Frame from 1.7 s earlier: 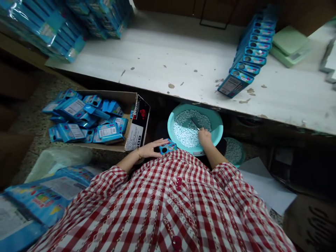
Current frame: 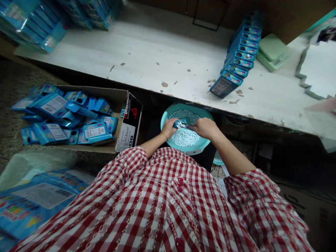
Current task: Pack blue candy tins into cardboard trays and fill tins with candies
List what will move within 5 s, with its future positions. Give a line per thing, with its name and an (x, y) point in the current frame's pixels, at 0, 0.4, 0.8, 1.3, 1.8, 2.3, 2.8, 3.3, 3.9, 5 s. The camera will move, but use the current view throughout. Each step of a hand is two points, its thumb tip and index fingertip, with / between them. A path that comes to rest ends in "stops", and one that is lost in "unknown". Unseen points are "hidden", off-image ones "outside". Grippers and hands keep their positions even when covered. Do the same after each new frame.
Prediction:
narrow metal scoop: (187, 127) (196, 120) (178, 131) (184, 132) (183, 126) (186, 127) (182, 138) (184, 127) (193, 127) (185, 128)
blue candy tin: (180, 124) (176, 122) (174, 120) (173, 118) (178, 123) (177, 121) (176, 120) (177, 121) stops
left hand: (177, 128)/(180, 121) (176, 126)/(175, 119) (175, 124)/(172, 118) (175, 123)/(171, 116) (176, 127)/(177, 119) (177, 125)/(175, 118) (176, 124)/(174, 117) (176, 125)/(176, 119) stops
right hand: (195, 127)/(196, 128) (205, 125)/(203, 127) (183, 134)/(180, 133) (193, 138)/(188, 138) (191, 128)/(190, 130) (192, 131)/(189, 129) (190, 141)/(186, 139) (195, 132)/(191, 134) (200, 132)/(197, 131) (196, 131)/(192, 132)

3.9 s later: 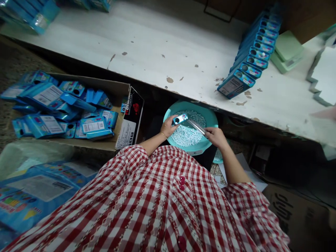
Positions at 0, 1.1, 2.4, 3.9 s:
narrow metal scoop: (196, 127) (188, 128) (186, 136) hidden
left hand: (180, 124)/(178, 117) (180, 125)/(179, 117) (179, 123)/(178, 116) (179, 129)/(184, 124)
right hand: (203, 132)/(200, 131) (199, 132)/(195, 133) (195, 141)/(192, 139) (188, 134)/(183, 124)

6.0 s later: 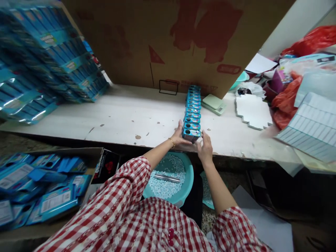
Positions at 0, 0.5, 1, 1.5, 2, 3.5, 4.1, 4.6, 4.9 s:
narrow metal scoop: (167, 178) (164, 177) (160, 181) (173, 173) (177, 160) (211, 131) (208, 138) stops
blue candy tin: (57, 200) (57, 200) (65, 194) (62, 192) (109, 183) (140, 183) (141, 135) (144, 131) (144, 131)
right hand: (196, 142)/(199, 132) (177, 177)/(176, 176) (167, 186)/(169, 188) (173, 178)/(177, 177) (183, 174)/(183, 171) (195, 137)/(192, 130) (185, 204)/(180, 199) (192, 209)/(193, 204) unknown

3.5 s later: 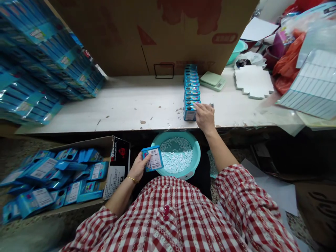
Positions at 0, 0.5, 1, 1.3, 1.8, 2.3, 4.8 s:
teal plastic basin: (175, 155) (175, 155) (175, 155) (174, 152) (221, 170) (238, 169) hidden
narrow metal scoop: (212, 106) (210, 114) (210, 114) (210, 114) (210, 114) (210, 114) hidden
blue candy tin: (152, 158) (145, 117) (148, 115) stops
left hand: (151, 154)/(149, 152) (148, 120)/(140, 116) (153, 137)/(141, 129) (157, 158)/(152, 150) (188, 173)/(184, 161) (174, 169)/(171, 162) (15, 215)/(59, 203)
right hand: (197, 111)/(193, 106) (195, 172)/(191, 170) (202, 177)/(202, 173) unknown

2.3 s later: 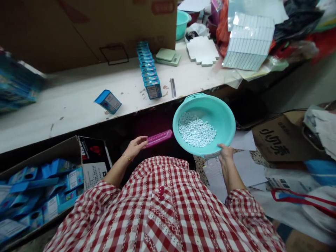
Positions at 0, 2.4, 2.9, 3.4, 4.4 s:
teal plastic basin: (204, 125) hidden (4, 178) outside hidden
left hand: (149, 141)/(147, 138) outside/(16, 199) outside/(10, 239) outside unknown

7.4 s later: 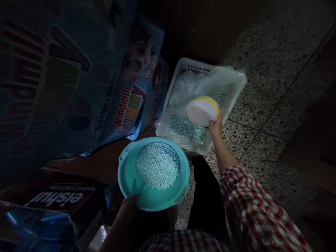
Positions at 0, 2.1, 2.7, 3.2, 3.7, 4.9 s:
teal plastic basin: (154, 173) hidden hidden (165, 155) stops
yellow bowl with white inside: (203, 111) (199, 126) (158, 164) (197, 112) (181, 126) (183, 143)
right hand: (208, 122)/(213, 112) (204, 140)/(215, 126) (174, 168)/(167, 176) (202, 122)/(206, 112) (185, 129)/(185, 125) (193, 149)/(193, 142)

